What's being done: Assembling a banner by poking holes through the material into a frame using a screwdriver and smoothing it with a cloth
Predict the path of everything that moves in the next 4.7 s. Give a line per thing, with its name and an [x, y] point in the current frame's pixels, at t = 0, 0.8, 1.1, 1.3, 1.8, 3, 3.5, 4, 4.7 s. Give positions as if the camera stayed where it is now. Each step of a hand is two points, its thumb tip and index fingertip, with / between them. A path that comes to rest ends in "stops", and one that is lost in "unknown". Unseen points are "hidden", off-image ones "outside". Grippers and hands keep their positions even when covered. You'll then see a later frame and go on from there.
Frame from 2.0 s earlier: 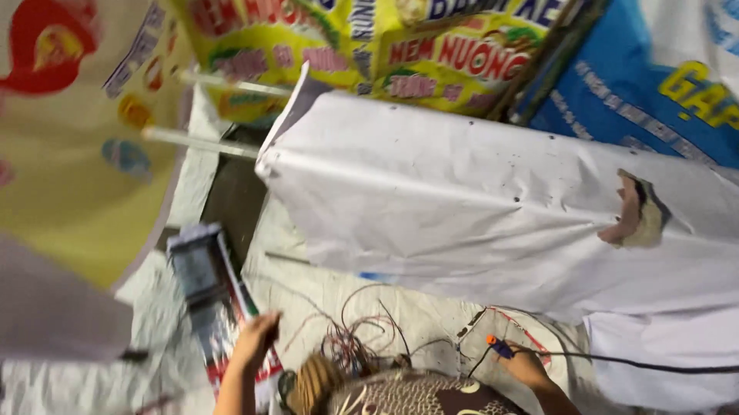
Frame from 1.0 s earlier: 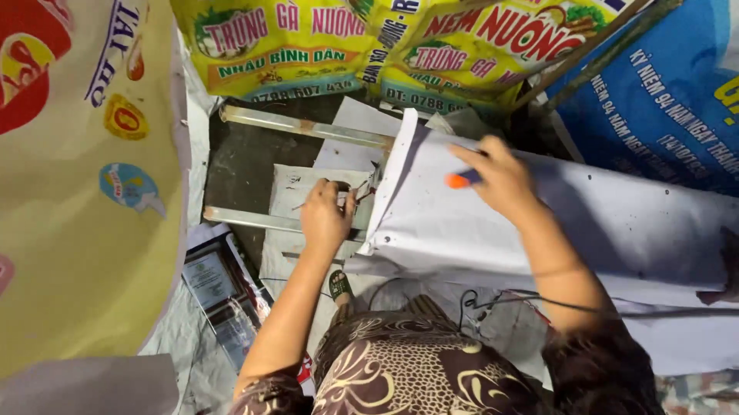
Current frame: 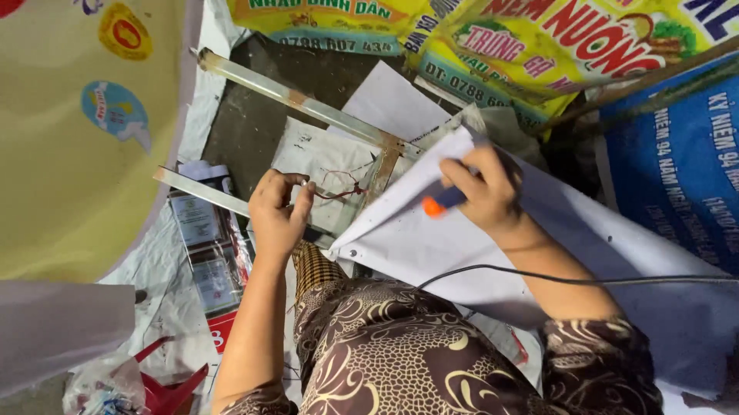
orange and blue screwdriver: [441, 203] [489, 85] [487, 125] [488, 135] [488, 140] [459, 123] [483, 132] [488, 146] [468, 142]
left hand: [314, 183]/[306, 183] [410, 163]/[404, 155] [409, 164]/[404, 156] [410, 162]/[403, 155] [408, 163]/[401, 156] [405, 164]/[398, 155] [368, 151]/[364, 150] [407, 160]/[406, 158] [388, 164]/[385, 161]
right hand: [442, 164]/[439, 159] [452, 94]/[455, 75] [499, 91]/[506, 88] [533, 95]/[517, 104] [553, 105]/[519, 109] [490, 86]/[465, 97] [538, 90]/[502, 99] [531, 141]/[502, 130] [509, 149]/[486, 136]

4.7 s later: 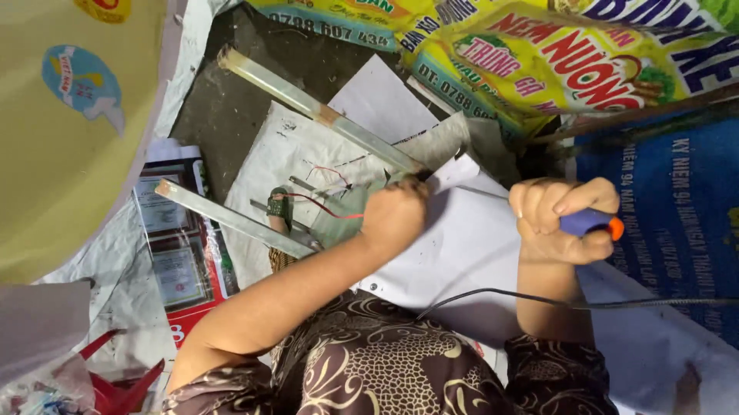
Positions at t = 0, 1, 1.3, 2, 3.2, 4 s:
orange and blue screwdriver: [554, 217] [558, 200] [539, 170] [549, 164] [533, 177] [472, 168]
left hand: [422, 190]/[417, 185] [401, 197]/[393, 191] [416, 209]/[413, 199] [410, 202]/[408, 186] [417, 217]/[419, 184] [415, 212]/[417, 182]
right hand: [611, 244]/[571, 212] [623, 220]/[570, 192] [563, 221]/[523, 196] [616, 169]/[577, 161] [599, 178]/[559, 170] [502, 191]/[475, 166]

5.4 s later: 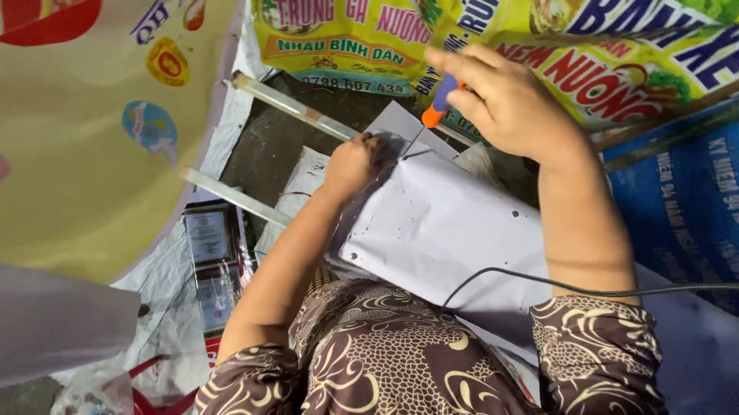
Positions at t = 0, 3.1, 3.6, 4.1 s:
orange and blue screwdriver: [434, 113] hidden hidden [577, 282]
left hand: [388, 163]/[382, 142] [171, 366]/[174, 363] [206, 335]/[194, 337] [309, 198]/[304, 187]

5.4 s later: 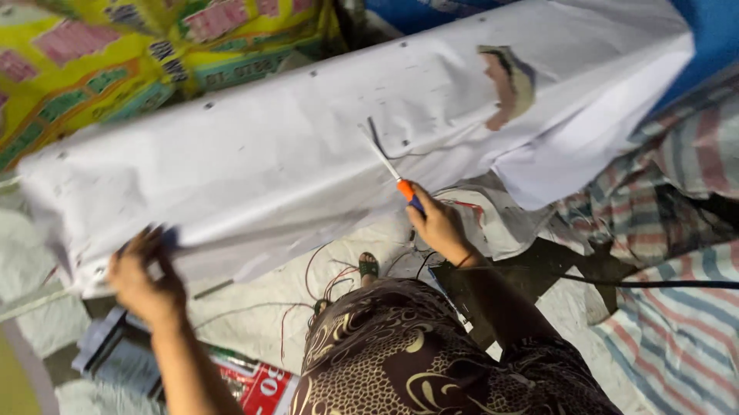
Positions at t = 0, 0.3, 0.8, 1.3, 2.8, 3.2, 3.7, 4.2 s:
orange and blue screwdriver: [404, 187] [491, 160] [452, 83] [445, 80] stops
grey-brown cloth rag: [508, 86] [508, 86] [508, 86] [534, 65] [170, 175] [287, 157] [406, 151] [500, 102]
left hand: [174, 243]/[171, 240] [142, 248]/[136, 255] [95, 256]/[93, 257] [89, 241]/[86, 236] [255, 404]/[257, 401] [227, 365]/[225, 365] [257, 329]/[256, 329] [334, 323]/[333, 322]
right hand: [409, 210]/[410, 184] [470, 187]/[481, 167] [439, 125]/[443, 97] [507, 73]/[509, 53] [145, 215]/[124, 203] [270, 209]/[255, 166] [406, 180]/[397, 156] [499, 135]/[495, 125]

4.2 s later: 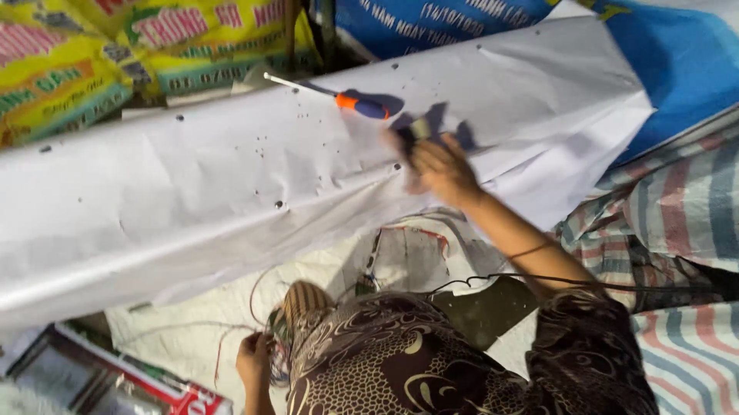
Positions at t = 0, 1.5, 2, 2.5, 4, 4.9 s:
orange and blue screwdriver: [344, 101] [344, 101] [344, 101] [344, 101] [344, 101] [236, 71]
grey-brown cloth rag: [418, 141] [615, 92] [542, 54] [348, 90] [408, 126] hidden
right hand: [419, 172]/[416, 162] [606, 100]/[607, 101] [513, 36]/[510, 33] [302, 94]/[289, 80] [404, 166]/[377, 135] [231, 46]/[210, 27]

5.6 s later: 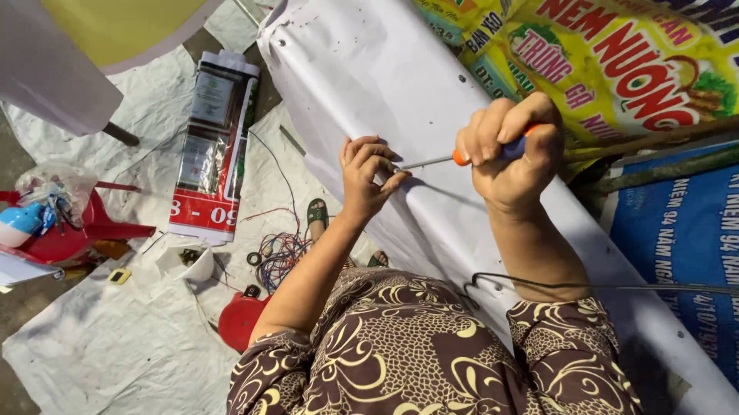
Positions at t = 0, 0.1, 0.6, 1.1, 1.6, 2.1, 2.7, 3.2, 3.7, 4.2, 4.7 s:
orange and blue screwdriver: [473, 154] [468, 158] [460, 154] [433, 131] [431, 121] [439, 135] [440, 128] [443, 159] [438, 119] [415, 150] [413, 130]
left hand: [411, 173]/[391, 174] [412, 173]/[392, 174] [411, 175]/[394, 177] [410, 175]/[394, 173] [406, 176]/[397, 171] [408, 178]/[396, 174] [401, 171]/[400, 165] [405, 175]/[400, 160] [401, 175]/[395, 168] [406, 165]/[398, 157] [391, 166]/[392, 156]
right hand: [562, 134]/[514, 141] [551, 132]/[506, 141] [535, 132]/[486, 133] [444, 105]/[446, 91] [452, 105]/[446, 76] [451, 103]/[472, 92] [446, 105]/[462, 92] [452, 169]/[433, 143] [450, 62]/[452, 70] [433, 158]/[407, 144] [418, 95]/[401, 101]

